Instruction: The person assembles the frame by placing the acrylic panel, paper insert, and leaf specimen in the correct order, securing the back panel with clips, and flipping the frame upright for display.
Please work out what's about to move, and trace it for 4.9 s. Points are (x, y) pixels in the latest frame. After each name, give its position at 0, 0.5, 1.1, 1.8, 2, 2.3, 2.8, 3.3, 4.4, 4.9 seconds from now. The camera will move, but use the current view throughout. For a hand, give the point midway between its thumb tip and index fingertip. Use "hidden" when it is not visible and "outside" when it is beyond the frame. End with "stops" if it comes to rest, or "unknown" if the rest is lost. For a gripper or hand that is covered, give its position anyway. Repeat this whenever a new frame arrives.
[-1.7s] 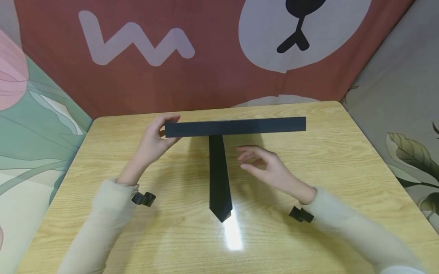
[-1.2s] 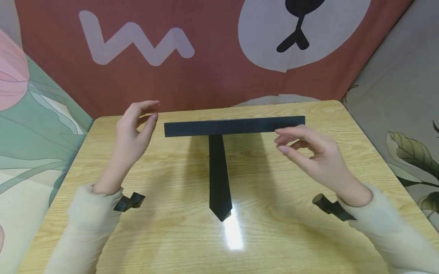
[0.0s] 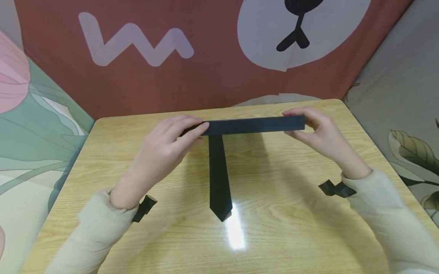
black picture frame with leaves: (233, 126) (233, 127) (224, 129) (216, 127) (216, 127) (215, 127) (216, 127) (219, 125) (229, 126) (232, 125)
left hand: (207, 132) (201, 129) (187, 118) (171, 111) (174, 113) (203, 129) (224, 139) (208, 136) (204, 147) (196, 136)
right hand: (288, 124) (287, 128) (277, 144) (256, 152) (262, 149) (269, 143) (270, 146) (266, 152) (262, 160) (259, 164)

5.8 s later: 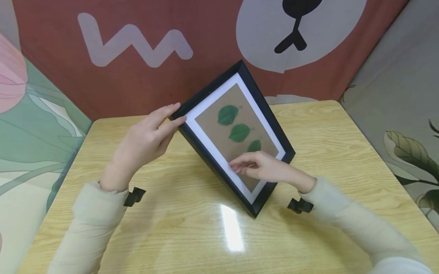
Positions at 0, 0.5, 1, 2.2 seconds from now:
left hand: (182, 124) (189, 132) (189, 130) (171, 118)
right hand: (240, 166) (281, 115) (283, 121) (277, 124)

